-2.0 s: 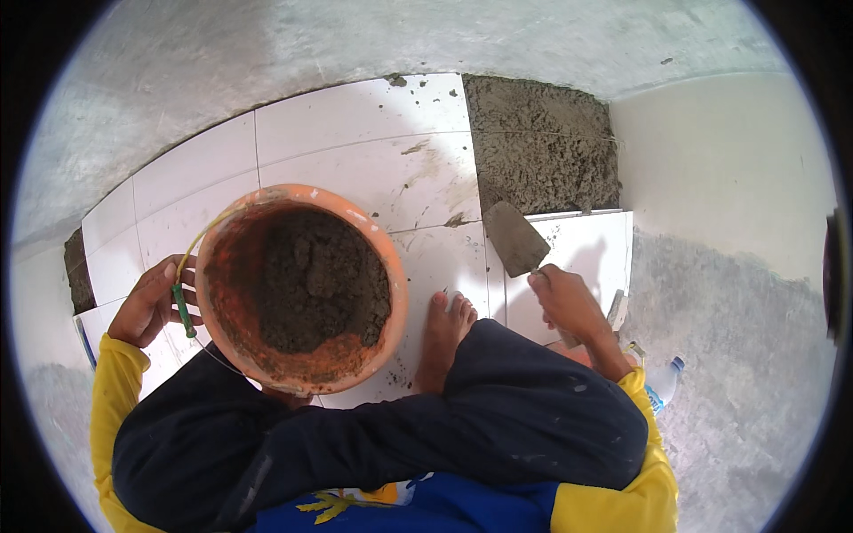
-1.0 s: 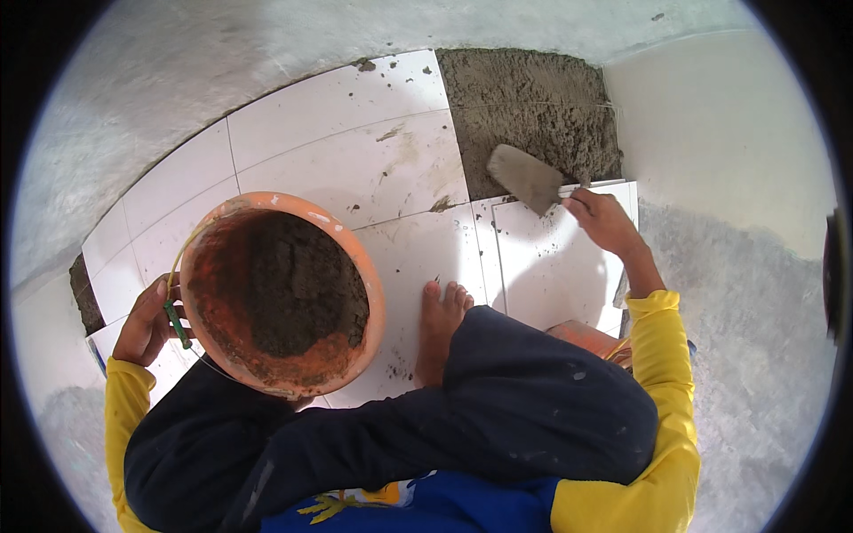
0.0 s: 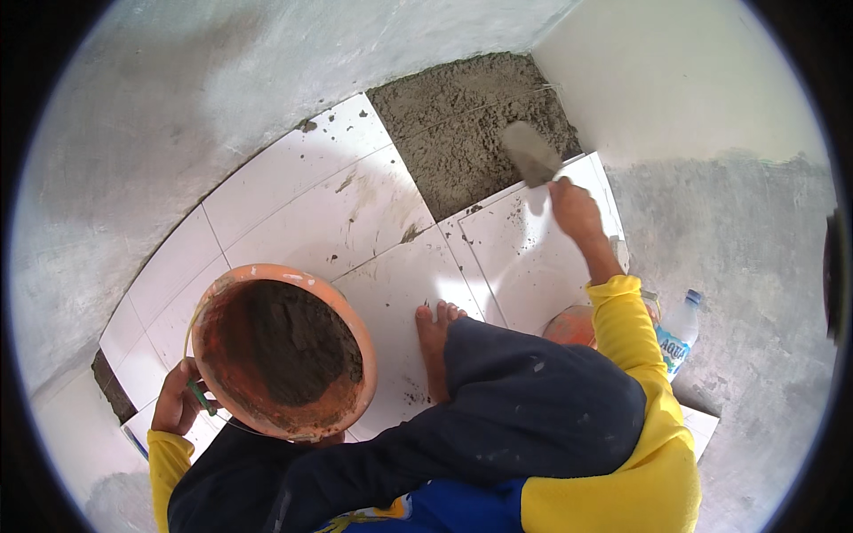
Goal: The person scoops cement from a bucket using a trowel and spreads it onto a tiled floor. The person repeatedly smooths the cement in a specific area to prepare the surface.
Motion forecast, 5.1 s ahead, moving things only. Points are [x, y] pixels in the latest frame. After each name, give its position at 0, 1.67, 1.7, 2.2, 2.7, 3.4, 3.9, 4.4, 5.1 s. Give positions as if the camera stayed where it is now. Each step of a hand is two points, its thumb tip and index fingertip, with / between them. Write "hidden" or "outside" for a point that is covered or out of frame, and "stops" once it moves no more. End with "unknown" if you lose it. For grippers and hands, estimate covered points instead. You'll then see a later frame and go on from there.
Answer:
orange bucket with yellow handle: [283, 352] [314, 359] [312, 358] [307, 335] [290, 332] [284, 337] stops
trowel with wooden handle: [541, 167] [383, 315] [376, 318] [341, 328] [499, 215] [542, 180] [512, 221] [569, 168] [563, 157]
left hand: [182, 362]/[208, 365] [243, 336]/[265, 352] [239, 341]/[262, 354] [199, 328]/[224, 326] [182, 333]/[207, 326] [184, 340]/[204, 334] [182, 331]/[201, 326] [184, 335]/[206, 330] [185, 342]/[207, 339]
right hand: [546, 187]/[552, 196] [402, 317]/[416, 293] [395, 322]/[410, 299] [367, 340]/[388, 323] [539, 240]/[543, 239] [552, 193]/[557, 202] [523, 223]/[522, 240] [577, 181]/[582, 193] [564, 165]/[567, 182]

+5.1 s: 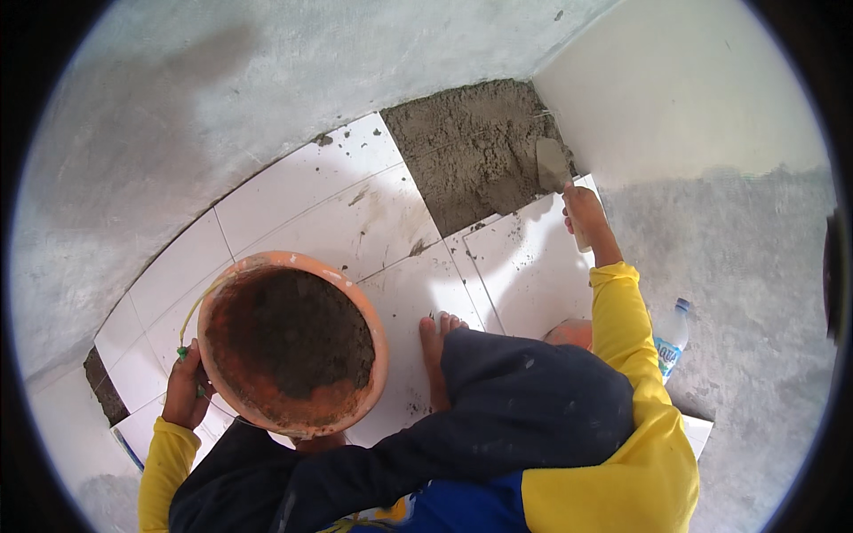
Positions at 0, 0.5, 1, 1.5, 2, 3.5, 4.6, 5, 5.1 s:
orange bucket with yellow handle: [292, 345] [280, 347] [280, 349] [279, 347] [280, 348] [278, 351] stops
trowel with wooden handle: [560, 180] [514, 187] [524, 209] [538, 252] [496, 243] [506, 185] [557, 173] [535, 158] [508, 170]
loose white ceramic tile: [536, 265] [544, 266] [556, 280] [571, 293] stops
right hand: [561, 187]/[563, 204] [531, 222]/[531, 198] [539, 242]/[541, 225] [545, 249]/[535, 260] [514, 261]/[522, 257] [515, 200]/[514, 209] [558, 174]/[556, 191] [535, 164]/[535, 181] [513, 175]/[516, 192]

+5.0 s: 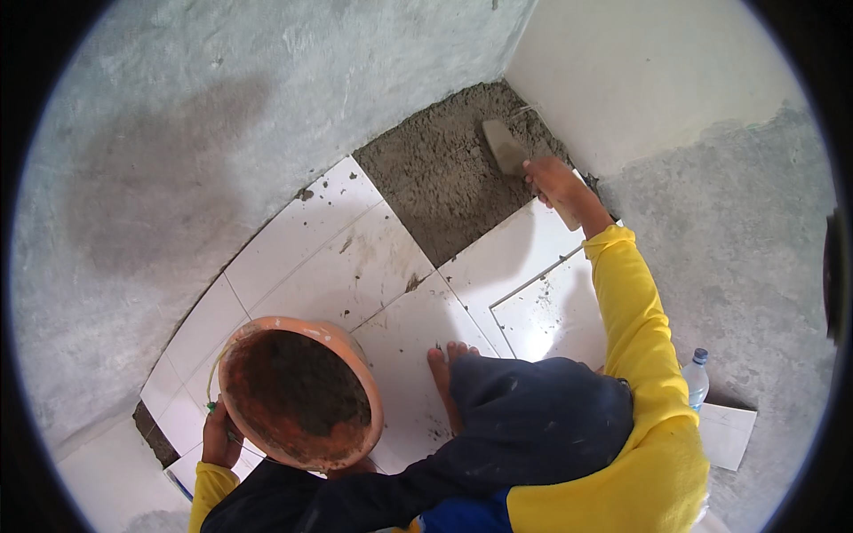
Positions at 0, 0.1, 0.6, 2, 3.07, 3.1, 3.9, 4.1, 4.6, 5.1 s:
orange bucket with yellow handle: [300, 393] [296, 397] [301, 394] [303, 393] [324, 377] [321, 375] [302, 380] [303, 380] [299, 376] [295, 376]
trowel with wooden handle: [517, 161] [491, 180] [552, 158] [505, 196] [338, 385] [339, 383] [551, 143] [548, 154] [561, 167] [536, 178]
left hand: [219, 399]/[234, 392] [218, 402]/[232, 395] [219, 401]/[234, 394] [216, 399]/[237, 391] [228, 350]/[244, 358] [223, 347]/[241, 353] [204, 367]/[226, 363] [204, 370]/[225, 366] [202, 362]/[224, 356] [200, 359]/[220, 354]
right hand: [517, 167]/[523, 185] [497, 185]/[505, 201] [550, 170]/[561, 177] [509, 197]/[503, 215] [363, 400]/[372, 382] [364, 395]/[375, 378] [568, 171]/[575, 168] [554, 173]/[561, 168] [563, 177]/[560, 186] [532, 179]/[524, 192]

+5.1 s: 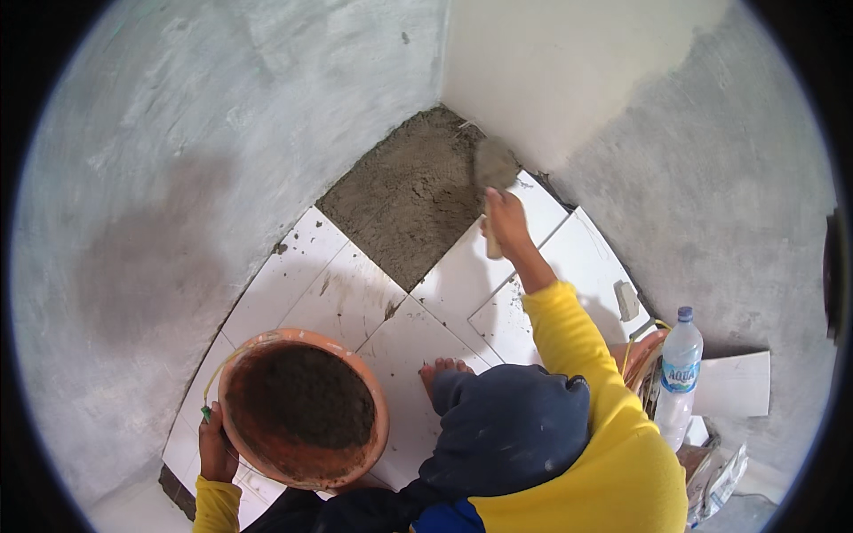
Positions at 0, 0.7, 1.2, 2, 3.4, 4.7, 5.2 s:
orange bucket with yellow handle: [303, 409] [306, 408] [311, 405] [322, 407] [311, 403] [321, 392] [313, 398]
trowel with wooden handle: [494, 187] [463, 171] [508, 197] [402, 369] [479, 129] [470, 147] [458, 137]
left hand: [214, 402]/[232, 397] [215, 404]/[234, 398] [216, 398]/[235, 393] [262, 369]/[277, 380] [216, 410]/[234, 408] [221, 391]/[238, 390] [217, 396]/[236, 394]
right hand: [490, 188]/[487, 202] [471, 166]/[458, 178] [515, 196]/[497, 199] [416, 374]/[435, 362] [485, 137]/[500, 147] [456, 144]/[462, 161] [453, 137]/[460, 155]

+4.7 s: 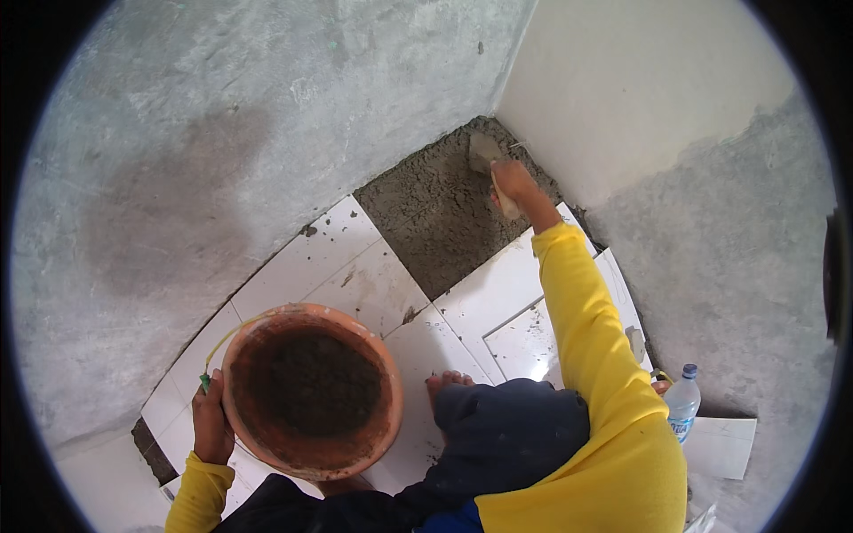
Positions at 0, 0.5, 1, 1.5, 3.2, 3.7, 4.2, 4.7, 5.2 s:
orange bucket with yellow handle: [312, 392] [303, 396] [300, 400] [303, 397] [300, 404] [296, 400] [299, 398] [299, 396] [311, 398]
trowel with wooden handle: [493, 169] [484, 158] [465, 185] [474, 170] [479, 172] [498, 202] [473, 187] [445, 212] [349, 363]
left hand: [209, 377]/[227, 377] [205, 382]/[224, 381] [203, 381]/[221, 381] [206, 379]/[223, 379] [201, 380]/[219, 381] [201, 374]/[219, 375] [202, 370]/[220, 369] [204, 368]/[222, 368] [224, 347]/[241, 357]
right hand: [480, 164]/[483, 182] [479, 157]/[482, 176] [474, 180]/[467, 193] [469, 177]/[477, 188] [472, 175]/[472, 192] [501, 200]/[502, 214] [476, 187]/[475, 204] [444, 224]/[451, 233] [389, 389]/[383, 365]

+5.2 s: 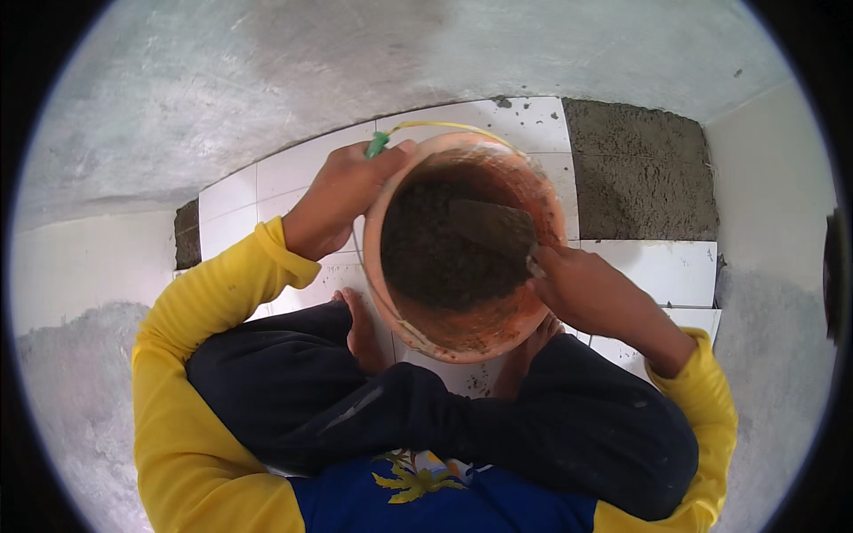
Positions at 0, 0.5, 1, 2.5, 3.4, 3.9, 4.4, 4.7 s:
orange bucket with yellow handle: [462, 247] [464, 247] [445, 244] [440, 245] [420, 250] [410, 257] [396, 264] [379, 271]
trowel with wooden handle: [513, 240] [445, 277] [659, 241] [707, 220] [643, 203] [462, 260] [461, 267] [461, 267]
left hand: [409, 142]/[411, 166] [383, 161]/[399, 175] [355, 164]/[371, 176] [350, 165]/[366, 177] [332, 182]/[347, 193] [322, 206]/[338, 218] [314, 216]/[327, 233] [301, 221]/[318, 233]
right hand: [537, 287]/[540, 262] [468, 304]/[475, 286] [669, 271]/[657, 268] [710, 223]/[698, 229] [647, 224]/[643, 223] [509, 301]/[498, 275] [655, 189]/[654, 194] [669, 185]/[669, 190]

